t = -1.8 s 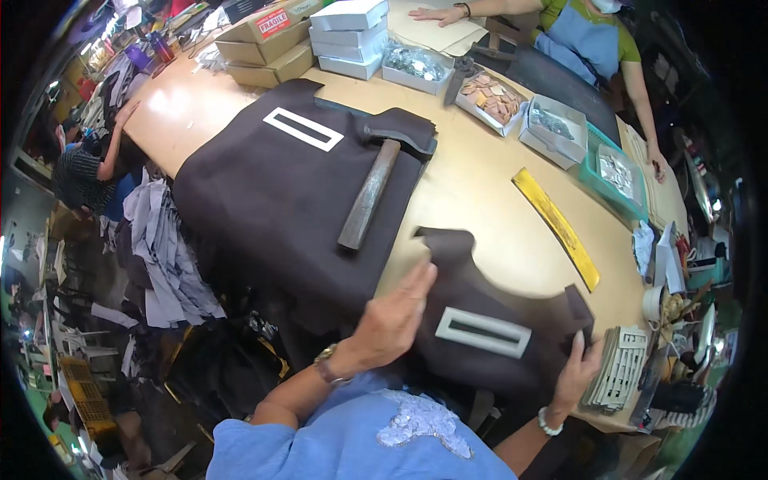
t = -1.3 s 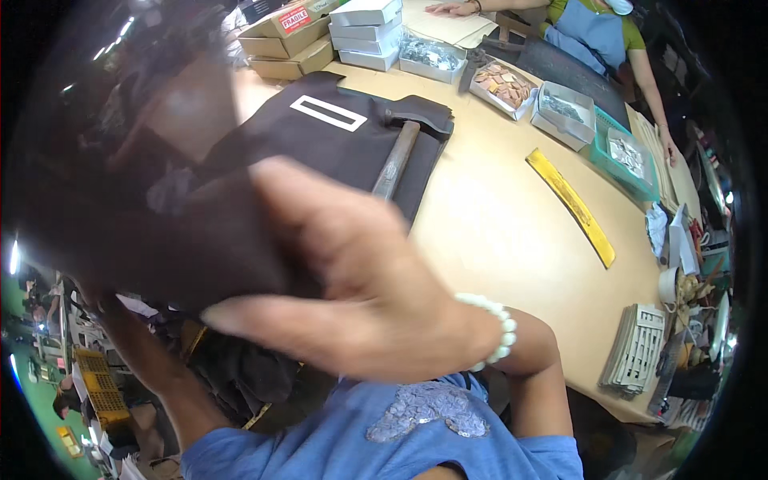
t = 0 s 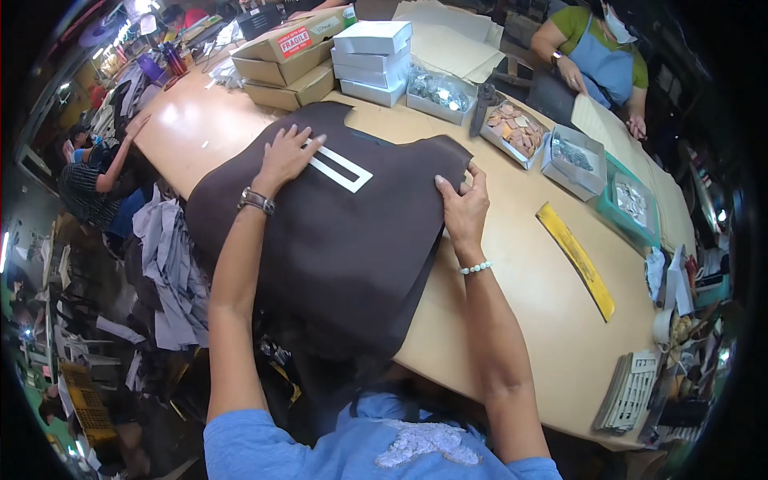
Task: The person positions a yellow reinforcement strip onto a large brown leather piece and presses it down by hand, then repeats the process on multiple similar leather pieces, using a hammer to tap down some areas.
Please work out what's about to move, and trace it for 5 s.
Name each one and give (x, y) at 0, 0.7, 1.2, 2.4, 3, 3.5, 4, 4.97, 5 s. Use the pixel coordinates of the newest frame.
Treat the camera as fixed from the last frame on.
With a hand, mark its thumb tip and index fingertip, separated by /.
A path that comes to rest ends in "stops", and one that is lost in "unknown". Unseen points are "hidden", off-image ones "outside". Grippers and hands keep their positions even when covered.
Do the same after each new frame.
brown panel with neckline cutout: (324, 228) (327, 228) (336, 235) stops
metal hammer: hidden hidden hidden (408, 192) (407, 211) stops
brown panel with neckline cutout: hidden hidden hidden hidden hidden outside outside (528, 358) (526, 357)
left hand: (324, 143)/(312, 128) (341, 164)/(333, 141) (353, 168)/(328, 141) (347, 170)/(321, 143) (310, 156)/(314, 139) (297, 141)/(299, 122) (368, 199)/(358, 153) (464, 325)/(466, 300) (460, 326)/(462, 300)
right hand: (441, 177)/(465, 164) (437, 167)/(460, 161) (416, 215)/(426, 179) (387, 198)/(402, 165) (403, 354)/(421, 329) (554, 429)/(567, 429) (568, 462)/(563, 456) (543, 352)/(570, 335) (542, 358)/(570, 342)

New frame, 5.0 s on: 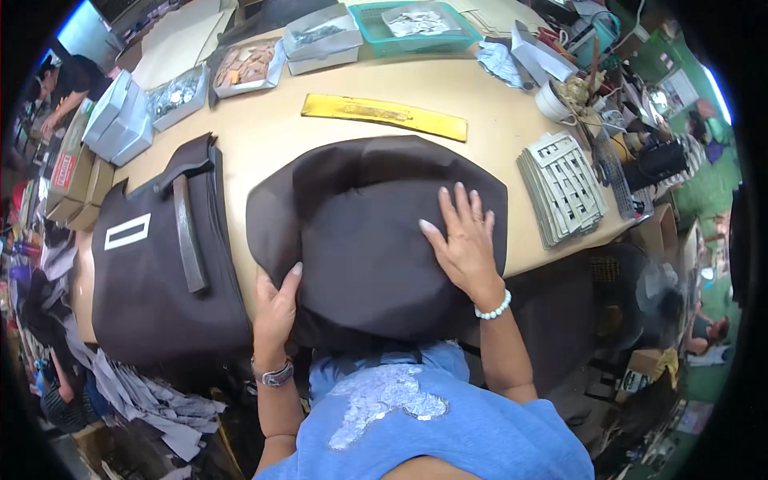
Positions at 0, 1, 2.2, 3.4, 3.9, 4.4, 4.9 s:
brown panel with neckline cutout: (376, 246) (389, 277) (384, 255) (398, 276) stops
long yellow strip: (385, 114) (385, 114) (370, 97) (378, 246) (380, 226) stops
left hand: (298, 264)/(288, 240) (267, 287)/(260, 252) (430, 308)/(418, 264) (305, 283)/(267, 253) (307, 282)/(287, 245) (307, 283)/(285, 251) (307, 284)/(289, 254)
right hand: (420, 228)/(443, 190) (515, 215)/(522, 193) (372, 93)/(381, 88) (491, 217)/(498, 201) stops

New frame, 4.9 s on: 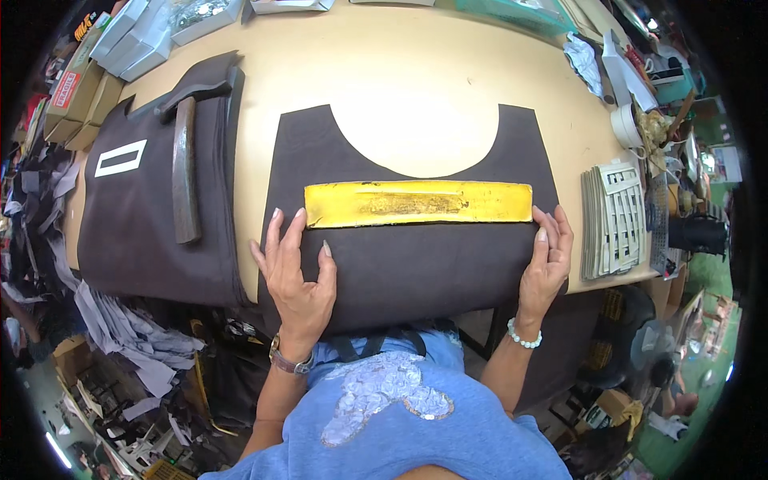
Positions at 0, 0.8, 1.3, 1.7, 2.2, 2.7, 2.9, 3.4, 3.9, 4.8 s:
white rectangular slotted frame: hidden hidden hidden hidden hidden hidden hidden (609, 185) (614, 171) (628, 157)
left hand: (318, 251)/(303, 213) (316, 250)/(299, 213) (319, 250)/(303, 213) (320, 249)/(305, 213) (323, 250)/(321, 220) (342, 248)/(345, 211) (348, 234)/(345, 210) (352, 228)/(348, 210) stops
right hand: (544, 230)/(555, 208) (523, 229)/(525, 215) (524, 229)/(527, 211) (525, 228)/(529, 211) (525, 228)/(529, 212) (516, 229)/(522, 218) (534, 221)/(537, 212) (599, 184)/(609, 172) (604, 204)/(615, 188) (606, 195)/(608, 200)

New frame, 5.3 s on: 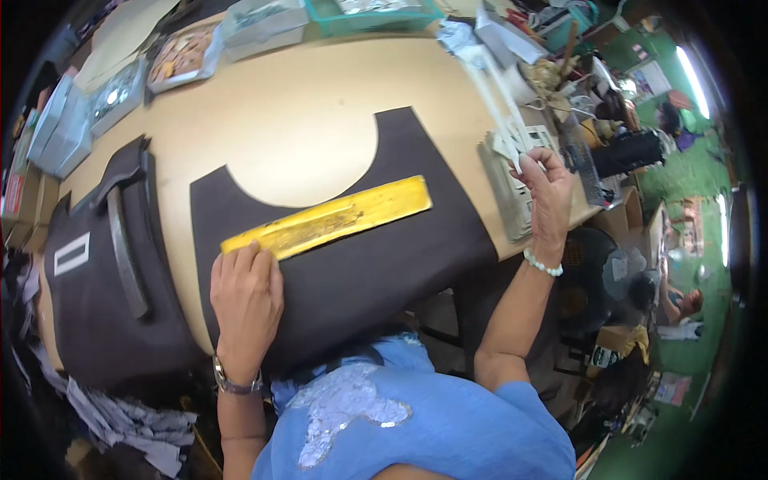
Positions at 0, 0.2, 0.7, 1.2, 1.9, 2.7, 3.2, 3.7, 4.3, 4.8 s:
white rectangular slotted frame: (498, 106) (417, 175) (347, 259) (335, 261) stops
left hand: (270, 264)/(265, 258) (253, 259)/(255, 243) (262, 273)/(249, 225) (273, 282)/(252, 224) (271, 286)/(252, 228) (275, 304)/(286, 278) (268, 309)/(284, 277) (269, 306)/(284, 274) (264, 319)/(269, 283) (234, 279)/(214, 254)
right hand: (522, 156)/(526, 152) (483, 183)/(496, 152) (398, 232)/(410, 199) (402, 233)/(416, 203) (404, 236)/(422, 206) (302, 294)/(284, 262) (383, 261)/(365, 224) (315, 305)/(306, 280) (414, 266)/(405, 243) (357, 218)/(349, 195)

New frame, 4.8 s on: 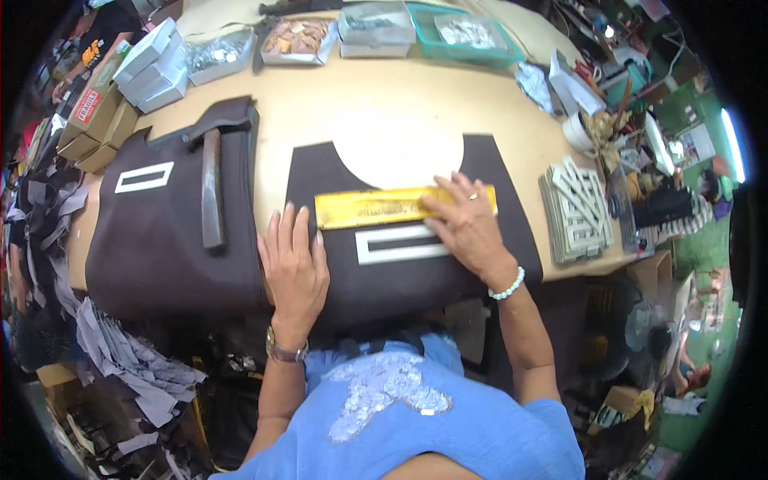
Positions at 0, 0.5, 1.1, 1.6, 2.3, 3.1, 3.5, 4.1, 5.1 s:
brown panel with neckline cutout: (408, 276) (410, 272) (395, 283) (397, 278) (164, 384) (165, 284) (173, 230) (165, 225) (167, 224)
long yellow strip: (406, 206) (409, 105) stops
white rectangular slotted frame: (412, 242) (412, 241) (396, 253) (396, 249) (146, 418) (142, 218) (159, 171) (153, 175) (143, 177)
left hand: (313, 240)/(302, 213) (309, 241)/(291, 213) (293, 246)/(291, 215) (300, 241)/(296, 210) (77, 425)/(54, 411) (90, 216)/(85, 193) (111, 176)/(109, 160) (129, 170)/(115, 171) (186, 156)/(178, 138)
right hand: (434, 215)/(431, 194) (485, 175)/(504, 160) (432, 149)/(455, 112) (444, 159)/(445, 131) (266, 376)/(218, 280) (210, 183)/(218, 145) (237, 132)/(260, 104) (231, 131)/(257, 107) (241, 143)/(240, 100)

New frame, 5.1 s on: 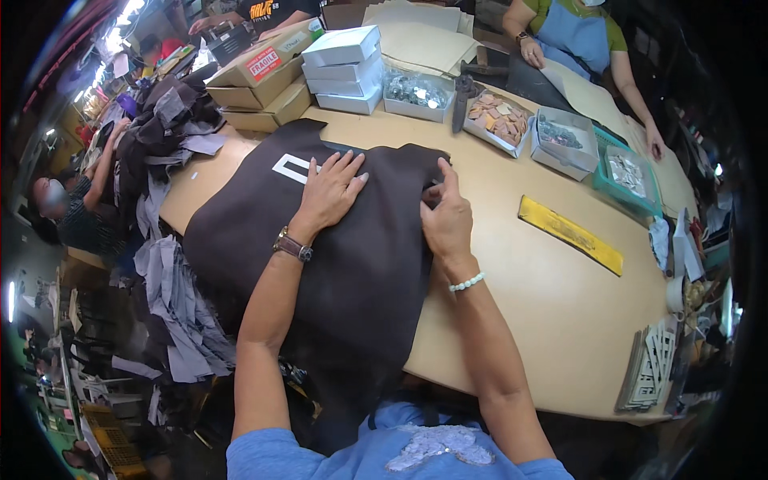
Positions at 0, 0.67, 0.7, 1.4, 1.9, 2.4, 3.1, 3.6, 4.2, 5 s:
metal hammer: hidden (482, 189) (477, 191) (398, 224) stops
brown panel with neckline cutout: hidden hidden hidden hidden outside (565, 479) (633, 360) (541, 341) (534, 352) (544, 345)
left hand: (363, 180)/(357, 156) (362, 182)/(363, 162) (362, 182)/(363, 162) (349, 171)/(349, 154) (375, 195)/(375, 154) (457, 303)/(468, 265) (535, 376)/(533, 327) (445, 331)/(426, 278) (512, 401)/(526, 362) (463, 295)/(480, 271)
right hand: (429, 202)/(443, 161) (485, 164)/(510, 136) (477, 164)/(501, 135) (402, 341)/(423, 307) (582, 424)/(594, 424) (599, 435)/(599, 427) (630, 301)/(615, 267) (568, 353)/(593, 338) (575, 376)/(600, 365) (564, 345)/(595, 323)

